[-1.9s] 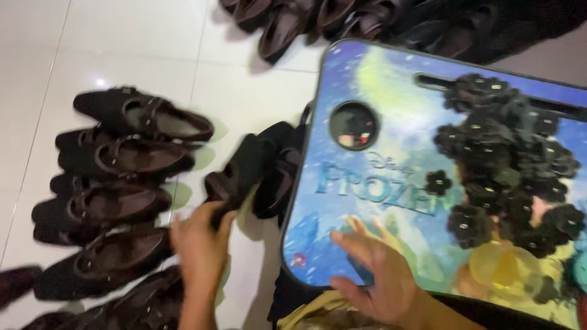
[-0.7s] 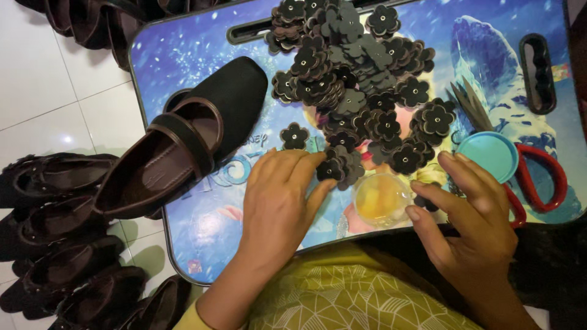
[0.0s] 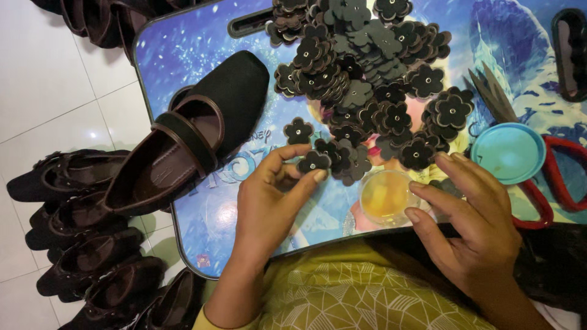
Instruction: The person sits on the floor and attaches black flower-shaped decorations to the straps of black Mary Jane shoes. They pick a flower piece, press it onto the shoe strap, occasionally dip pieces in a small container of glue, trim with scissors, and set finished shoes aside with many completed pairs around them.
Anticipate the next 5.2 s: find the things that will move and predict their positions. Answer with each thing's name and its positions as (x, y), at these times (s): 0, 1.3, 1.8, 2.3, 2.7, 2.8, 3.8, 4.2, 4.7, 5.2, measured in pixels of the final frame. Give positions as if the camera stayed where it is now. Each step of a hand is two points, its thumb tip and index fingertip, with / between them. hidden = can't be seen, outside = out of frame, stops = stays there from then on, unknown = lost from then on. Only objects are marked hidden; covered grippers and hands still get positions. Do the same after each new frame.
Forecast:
red-handled scissors: (525, 154) (525, 154) (525, 154) (525, 154) (525, 154) (525, 154) outside (515, 307) (482, 314) (484, 315)
black flower decoration: hidden (319, 194) (329, 218) (311, 227) (298, 216) (303, 213) (352, 225) (455, 276) (461, 283) (462, 283)
black flower decoration: (314, 164) (284, 152) stops
left hand: (320, 176)/(309, 148) (307, 190)/(302, 179) (320, 229)/(306, 193) (308, 237)/(296, 203) (299, 225)/(292, 194) (303, 220)/(302, 201) (352, 229)/(347, 208) (451, 276)/(452, 252) (454, 284)/(458, 259) (460, 288)/(463, 261)
right hand: (411, 211)/(421, 187) (367, 241)/(385, 200) (346, 253)/(392, 190) (456, 218)/(540, 205) (548, 200)/outside (523, 201)/outside (584, 235)/outside outside outside/(499, 261) outside/(486, 258)

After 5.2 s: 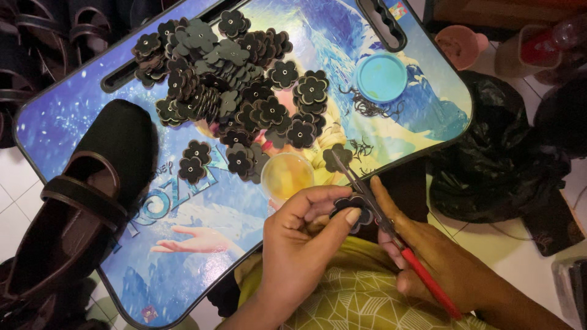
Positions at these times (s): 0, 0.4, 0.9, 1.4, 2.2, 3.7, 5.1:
red-handled scissors: (393, 233) (392, 231) (406, 231) (415, 71) (407, 61) stops
black flower decoration: (353, 210) (352, 209) (346, 210) (240, 213) (234, 208) (258, 210) (253, 227)
left hand: (352, 215)/(348, 192) (350, 216)/(348, 192) (345, 214)/(343, 191) (233, 221)/(226, 200) (231, 217)/(214, 191) (240, 229)/(210, 187) (236, 238)/(209, 188)
right hand: (390, 286)/(383, 188) (385, 282)/(378, 186) (389, 276)/(391, 178) (400, 110)/(458, 1) (279, 228)/(274, 180) (285, 230)/(251, 226) (271, 218)/(252, 203)

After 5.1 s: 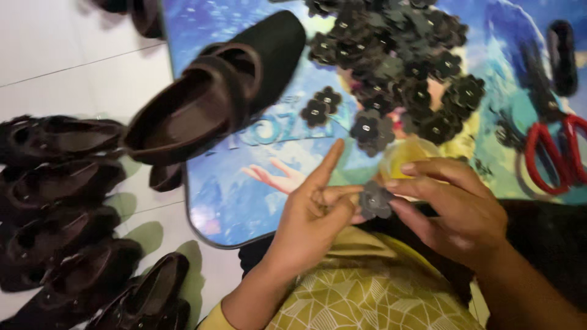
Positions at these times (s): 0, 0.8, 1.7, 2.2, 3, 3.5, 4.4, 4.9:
black Mary Jane shoe: (218, 90) (216, 85) (201, 96) (206, 95) (233, 96) (224, 92) (222, 97) (222, 97)
black flower decoration: (375, 200) (269, 144) (219, 146) (217, 145) (221, 120) (233, 120) (254, 121) (254, 121)
left hand: (350, 202)/(337, 144) (226, 136)/(202, 145) (216, 164)/(198, 158) (204, 151)/(195, 169) (216, 114)/(208, 124) (265, 107)/(240, 109) (374, 135)/(370, 102) (353, 130)/(352, 123)
right hand: (393, 200)/(406, 177) (284, 144)/(259, 43) (227, 145)/(187, 38) (225, 145)/(180, 41) (435, 132)/(493, 1) (449, 168)/(500, 91) (398, 196)/(412, 158) (407, 209)/(433, 185)

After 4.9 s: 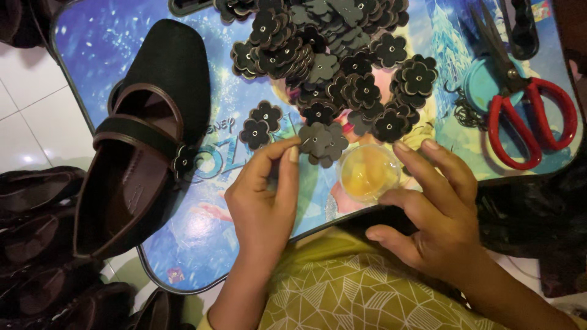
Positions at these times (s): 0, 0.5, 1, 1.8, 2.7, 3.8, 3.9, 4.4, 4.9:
black Mary Jane shoe: (142, 142) (142, 142) (142, 142) (142, 142) (149, 131) (189, 184) (199, 202) (182, 217) (181, 220)
black flower decoration: (305, 144) (344, 208) (343, 221) (340, 221) (355, 217) (258, 247) (225, 264) (209, 234) (209, 231)
left hand: (292, 154)/(291, 145) (325, 214)/(318, 172) (325, 229)/(302, 174) (323, 223)/(297, 171) (118, 143)/(133, 109) (178, 242)/(159, 229) (184, 265)/(166, 247) (190, 292)/(170, 250) (179, 267)/(169, 253)
right hand: (366, 229)/(389, 198) (379, 235)/(357, 221) (378, 231)/(358, 220) (374, 244)/(356, 225) (377, 227)/(424, 177) (282, 258)/(218, 143) (244, 271)/(148, 168) (214, 240)/(140, 152) (217, 234)/(152, 150)

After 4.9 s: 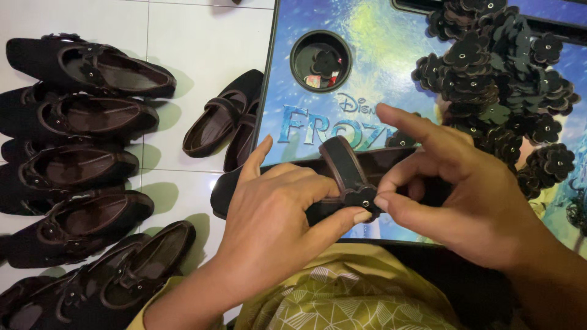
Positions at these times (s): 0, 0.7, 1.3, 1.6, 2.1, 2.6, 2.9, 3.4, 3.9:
black Mary Jane shoe: (335, 180) (335, 196) (329, 163) (330, 165) (325, 166) (327, 155) (332, 142) stops
black flower decoration: hidden (338, 155) (324, 124) (323, 126) (322, 119) (320, 113) (322, 101) stops
black flower decoration: (363, 202) (354, 226) (348, 199) (345, 200) hidden hidden hidden (344, 178) (344, 178)
left hand: (361, 219)/(336, 203) (356, 237)/(339, 227) (342, 204)/(327, 198) (340, 206)/(324, 202) (341, 213)/(320, 201) (341, 193)/(333, 178) (348, 178)/(339, 166) (359, 188)/(303, 181) (479, 198)/(492, 170)
right hand: (385, 209)/(384, 113) (373, 232)/(376, 133) (352, 220)/(367, 119) (354, 213)/(347, 133) (376, 224)/(369, 157) (541, 203)/outside (533, 191)/outside (486, 161)/(556, 81) (576, 177)/outside

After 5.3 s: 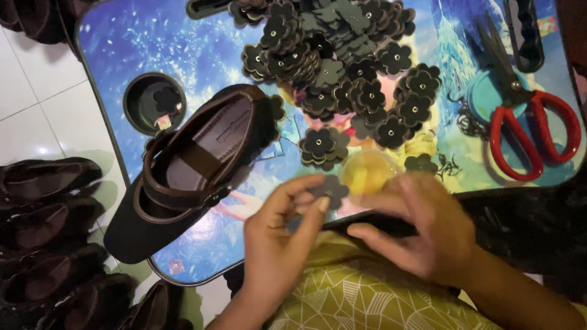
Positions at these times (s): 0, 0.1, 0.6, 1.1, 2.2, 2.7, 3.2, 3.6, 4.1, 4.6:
black Mary Jane shoe: (188, 174) (188, 174) (188, 174) (188, 174) (188, 174) (188, 174) (188, 174) (188, 174) (171, 167) (170, 167)
black flower decoration: (153, 144) (153, 144) (153, 144) (153, 144) (153, 144) (153, 144) (153, 144) (153, 144) (141, 129) (145, 114)
black flower decoration: (217, 195) (217, 195) (217, 195) (217, 195) (217, 195) (217, 195) (217, 195) (217, 195) (189, 179) (190, 173)
black flower decoration: (329, 192) (316, 189) (310, 196) (325, 197) (348, 214) (347, 214) (339, 224) (312, 208) (199, 158) (177, 136)
left hand: (326, 206)/(318, 176) (311, 204)/(299, 173) (303, 210)/(294, 184) (311, 217)/(301, 176) (329, 238)/(305, 176) (327, 236)/(302, 175) (308, 247)/(289, 179) (222, 237)/(201, 210) (79, 196)/(81, 147) (100, 167)/(61, 114)
right hand: (360, 233)/(369, 185) (365, 222)/(376, 172) (355, 223)/(368, 185) (362, 237)/(383, 212) (370, 236)/(347, 222) (371, 241)/(349, 227) (363, 229)/(361, 224) (320, 226)/(309, 187) (159, 189)/(95, 105) (135, 141)/(96, 60)

